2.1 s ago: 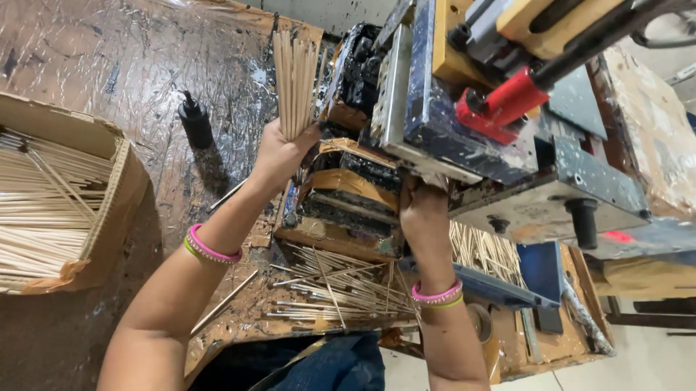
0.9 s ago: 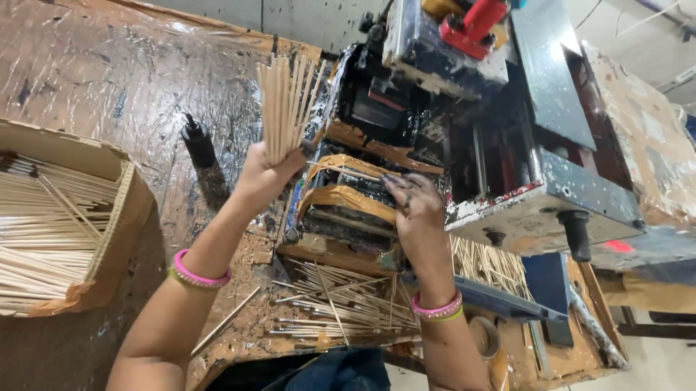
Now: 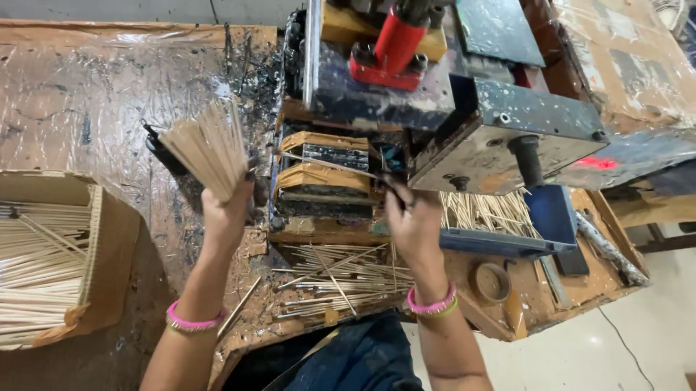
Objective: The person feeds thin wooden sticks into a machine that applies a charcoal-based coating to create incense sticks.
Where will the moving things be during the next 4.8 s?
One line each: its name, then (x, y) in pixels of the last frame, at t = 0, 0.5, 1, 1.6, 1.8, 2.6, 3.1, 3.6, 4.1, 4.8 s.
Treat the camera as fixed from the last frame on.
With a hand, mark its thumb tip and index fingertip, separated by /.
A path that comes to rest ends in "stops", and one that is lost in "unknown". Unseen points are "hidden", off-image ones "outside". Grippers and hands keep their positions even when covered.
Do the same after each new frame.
bundle of wooden sticks: (212, 154) (310, 219) (270, 202) (261, 225) (247, 227) (227, 107) (238, 105) (229, 119) (222, 113) (233, 104)
thin wooden stick: hidden (355, 229) (328, 214) (339, 247) (336, 242) (314, 148) (323, 152) (331, 155) (328, 148) (328, 149)
left hand: (245, 182)/(249, 180) (296, 237)/(302, 228) (277, 229)/(279, 223) (280, 257)/(286, 254) (270, 254)/(278, 261) (265, 139)/(270, 149) (274, 141)/(275, 145) (272, 144)/(274, 160) (272, 140)/(270, 149) (274, 137)/(273, 141)
right hand: (393, 186)/(389, 176) (385, 228)/(383, 215) (361, 210)/(357, 200) (382, 243)/(378, 232) (378, 236)/(377, 227) (379, 168)/(352, 146) (375, 194)/(368, 169) (388, 181)/(371, 158) (393, 177)/(372, 148) (385, 188)/(383, 158)

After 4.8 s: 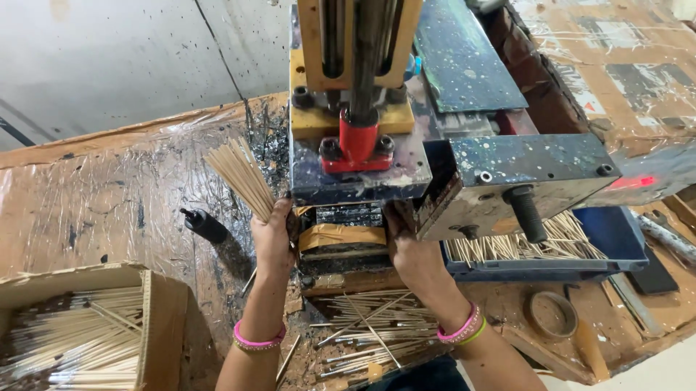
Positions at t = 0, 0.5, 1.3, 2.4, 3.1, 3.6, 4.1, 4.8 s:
bundle of wooden sticks: (244, 179) (244, 206) (311, 305) (231, 179) (281, 269) (242, 176) (238, 173) (222, 297)
thin wooden stick: hidden hidden (361, 297) (329, 205) hidden hidden hidden hidden
thin wooden stick: hidden hidden hidden hidden (336, 280) (332, 239) (327, 200) (342, 271)
left hand: (284, 201)/(285, 205) (281, 227)/(286, 233) (311, 317)/(310, 301) (272, 205)/(279, 212) (289, 299)/(290, 303) (281, 208)/(274, 213) (274, 200)/(274, 213) (251, 304)/(255, 301)
right hand: (397, 237)/(389, 208) (396, 226)/(384, 204) (406, 292)/(402, 277) (381, 219)/(382, 212) (382, 277)/(376, 265) (385, 231)/(373, 213) (374, 209)/(380, 205) (414, 290)/(405, 271)

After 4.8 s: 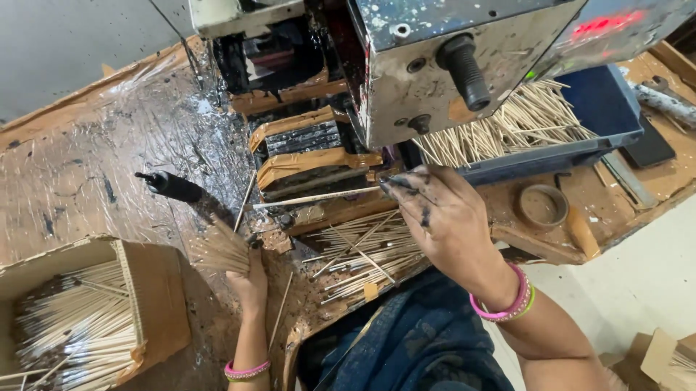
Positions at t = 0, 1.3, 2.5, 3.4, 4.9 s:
bundle of wooden sticks: (223, 250) (209, 275) (180, 117) (213, 238) (170, 194)
left hand: (254, 251)/(257, 248) (242, 258)/(237, 255) (238, 139)/(248, 149) (252, 230)/(253, 232) (215, 193)/(225, 192)
right hand: (403, 203)/(388, 184) (465, 170)/(472, 155) (368, 152)/(357, 132) (446, 180)/(444, 166) (404, 148)/(410, 144)

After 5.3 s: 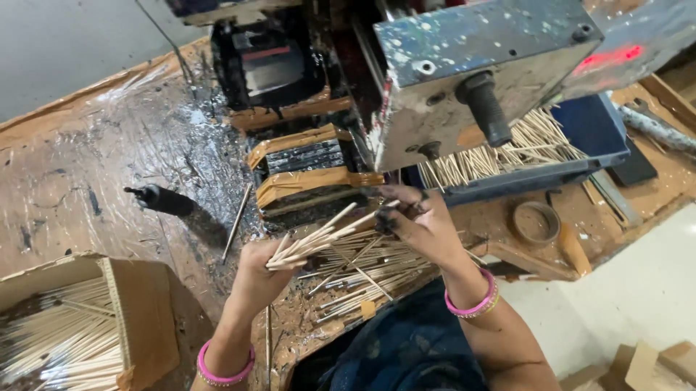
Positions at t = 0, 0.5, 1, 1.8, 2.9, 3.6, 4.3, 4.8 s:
bundle of wooden sticks: (307, 243) (181, 129) (189, 128) (310, 235) (226, 103) (324, 241) (207, 130) (205, 156)
thin wooden stick: (353, 225) (285, 152) hidden hidden hidden hidden hidden hidden
thin wooden stick: hidden hidden hidden (352, 215) (294, 135) hidden hidden hidden
thin wooden stick: hidden hidden hidden hidden hidden (371, 217) (301, 147) hidden
left hand: (288, 250)/(288, 244) (239, 163)/(237, 172) (240, 157)/(239, 172) (298, 248)/(298, 250) (256, 139)/(260, 137) (300, 246)/(301, 235) (253, 160)/(251, 172) (248, 168)/(254, 185)
right hand: (397, 214)/(388, 189) (360, 155)/(325, 137) (363, 165)/(347, 146) (404, 216)/(394, 192) (369, 144)/(372, 136) (401, 219)/(398, 194) (366, 161)/(348, 137) (363, 149)/(360, 136)

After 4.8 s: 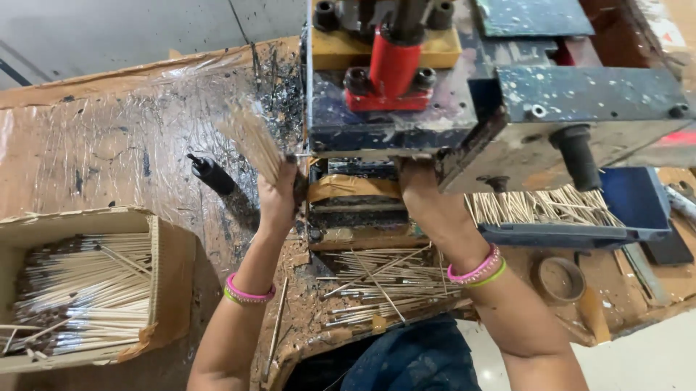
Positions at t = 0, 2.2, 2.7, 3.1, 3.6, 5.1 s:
bundle of wooden sticks: (254, 144) hidden (287, 178) (257, 106) (255, 99) (260, 108)
thin wooden stick: hidden hidden (357, 202) (353, 141) hidden hidden
right hand: (410, 168)/(409, 155) (475, 194)/(479, 181) (412, 211)/(408, 193) (414, 166)/(399, 143) (420, 144)/(422, 131) (412, 166)/(405, 157)

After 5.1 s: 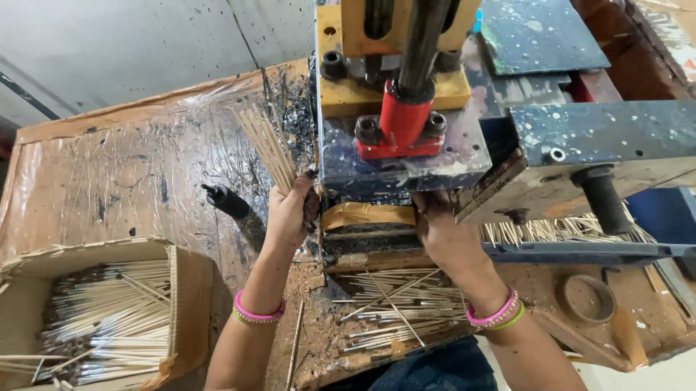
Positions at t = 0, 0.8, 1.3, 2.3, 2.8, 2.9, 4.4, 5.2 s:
bundle of wooden sticks: (268, 148) (252, 266) (299, 239) (259, 151) (346, 270) (356, 277) (244, 250) (269, 138)
thin wooden stick: hidden hidden (370, 249) (356, 172) hidden hidden hidden hidden
left hand: (306, 178)/(303, 192) (278, 275)/(286, 277) (309, 252)/(310, 265) (291, 181)/(300, 202) (339, 278)/(338, 283) (345, 280)/(347, 279) (271, 254)/(282, 252) (305, 172)/(303, 181)
right hand: (422, 203)/(415, 193) (520, 234)/(525, 222) (422, 243)/(416, 231) (424, 187)/(431, 180) (452, 259)/(448, 241) (436, 261)/(430, 243) (522, 231)/(528, 219) (418, 187)/(394, 169)

